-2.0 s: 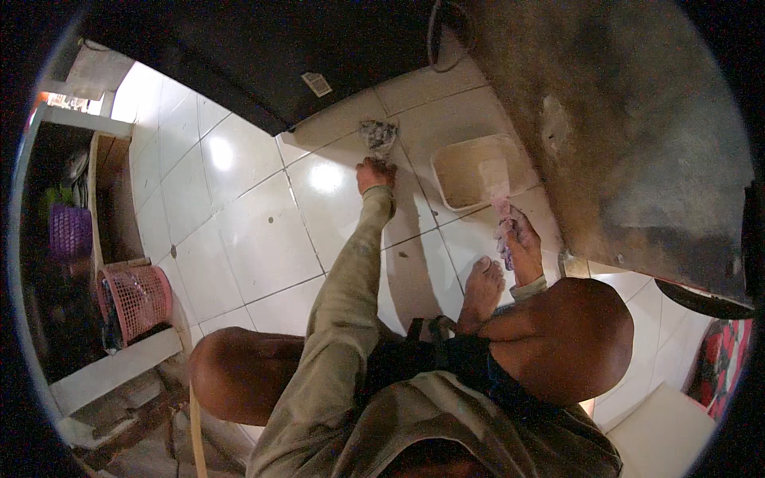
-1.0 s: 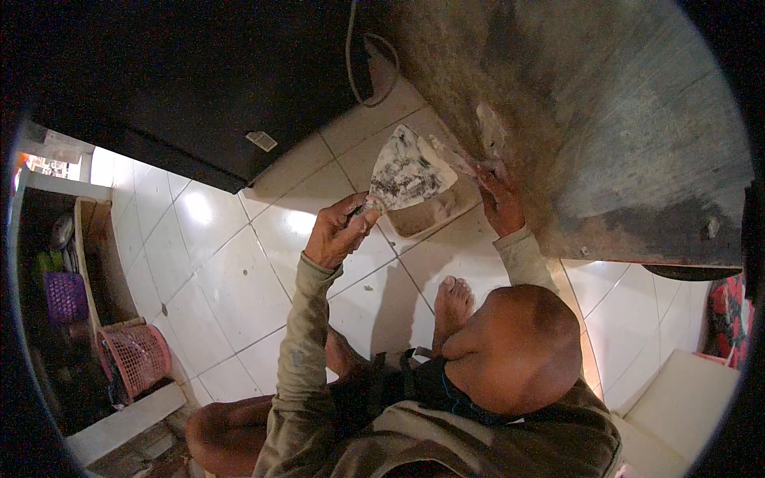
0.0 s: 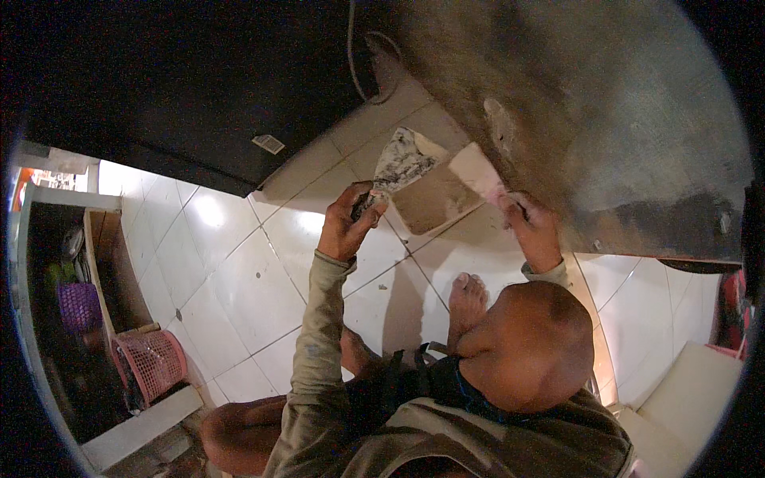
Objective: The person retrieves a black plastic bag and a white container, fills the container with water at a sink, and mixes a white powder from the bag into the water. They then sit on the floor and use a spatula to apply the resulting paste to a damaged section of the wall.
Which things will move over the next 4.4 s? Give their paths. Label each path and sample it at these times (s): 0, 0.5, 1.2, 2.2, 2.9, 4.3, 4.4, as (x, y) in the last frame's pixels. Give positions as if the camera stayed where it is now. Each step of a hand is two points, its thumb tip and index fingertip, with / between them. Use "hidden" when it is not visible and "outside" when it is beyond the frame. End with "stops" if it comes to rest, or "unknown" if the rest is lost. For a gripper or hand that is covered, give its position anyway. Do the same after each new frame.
wide metal putty knife: (396, 170) (412, 176) (362, 164) (366, 161) (367, 162) (359, 189) (358, 190)
pink plastic spatula: (485, 182) (475, 183) (506, 172) (498, 166) (514, 190) (431, 217) (428, 218)
left hand: (379, 208)/(375, 191) (388, 205)/(385, 189) (360, 194)/(350, 182) (366, 191)/(355, 183) (376, 197)/(363, 187) (379, 215)/(368, 206) (378, 215)/(367, 206)
right hand: (508, 204)/(504, 196) (489, 201)/(488, 196) (511, 198)/(514, 185) (506, 177)/(506, 166) (519, 212)/(520, 204) (453, 215)/(452, 210) (450, 216)/(448, 211)

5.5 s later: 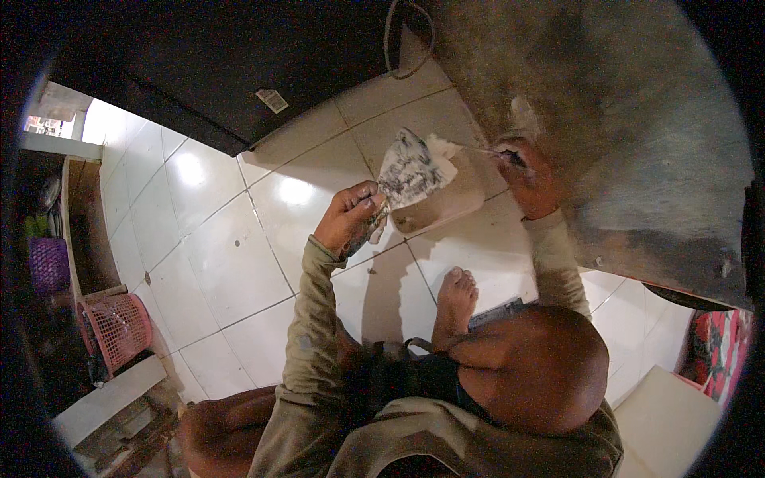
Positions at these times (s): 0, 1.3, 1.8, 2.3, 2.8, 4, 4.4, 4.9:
wide metal putty knife: (406, 177) (398, 149) (472, 175) (459, 159) (478, 149) (465, 160) (501, 133) (522, 171)
pink plastic spatula: (469, 148) (418, 203) (370, 197) stops
white plastic container of paste: (439, 197) (389, 196) (362, 191) stops
left hand: (377, 197)/(385, 197) (390, 181)/(393, 176) (478, 217)/(473, 200) (365, 214)/(386, 185) (285, 395)/(336, 366) (183, 283)/(200, 230) (191, 285)/(205, 225) (198, 299)/(211, 241)
right hand: (499, 163)/(498, 146) (451, 200)/(455, 185) (481, 197)/(467, 198) (466, 167)/(454, 167) (477, 150)/(469, 144) (469, 165)/(458, 158) (511, 138)/(508, 132) (528, 189)/(521, 173)

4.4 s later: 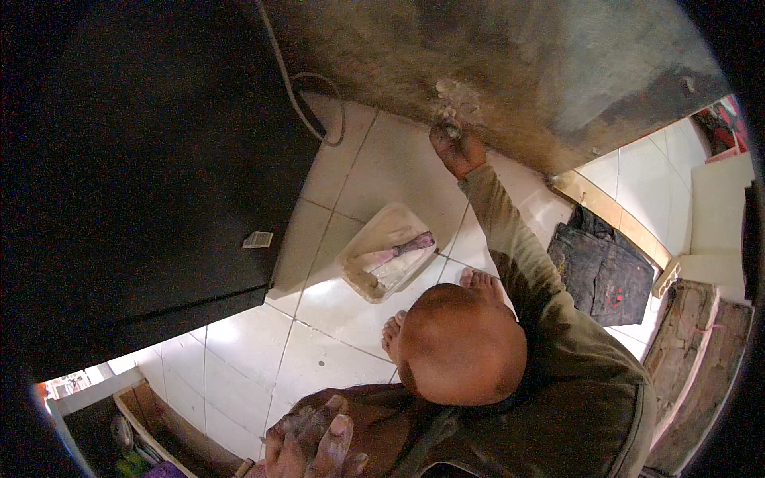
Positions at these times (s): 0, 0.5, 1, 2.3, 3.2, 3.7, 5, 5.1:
wide metal putty knife: (451, 117) (496, 140) (477, 135) (497, 151) (487, 150) (474, 92) (481, 121) (479, 107)
right hand: (461, 114)/(455, 111) (512, 150)/(496, 142) (493, 132)/(484, 127) (509, 155)/(495, 151) (506, 168)/(490, 168) (503, 75)/(476, 66) (520, 152)/(499, 126) (511, 139)/(494, 116)

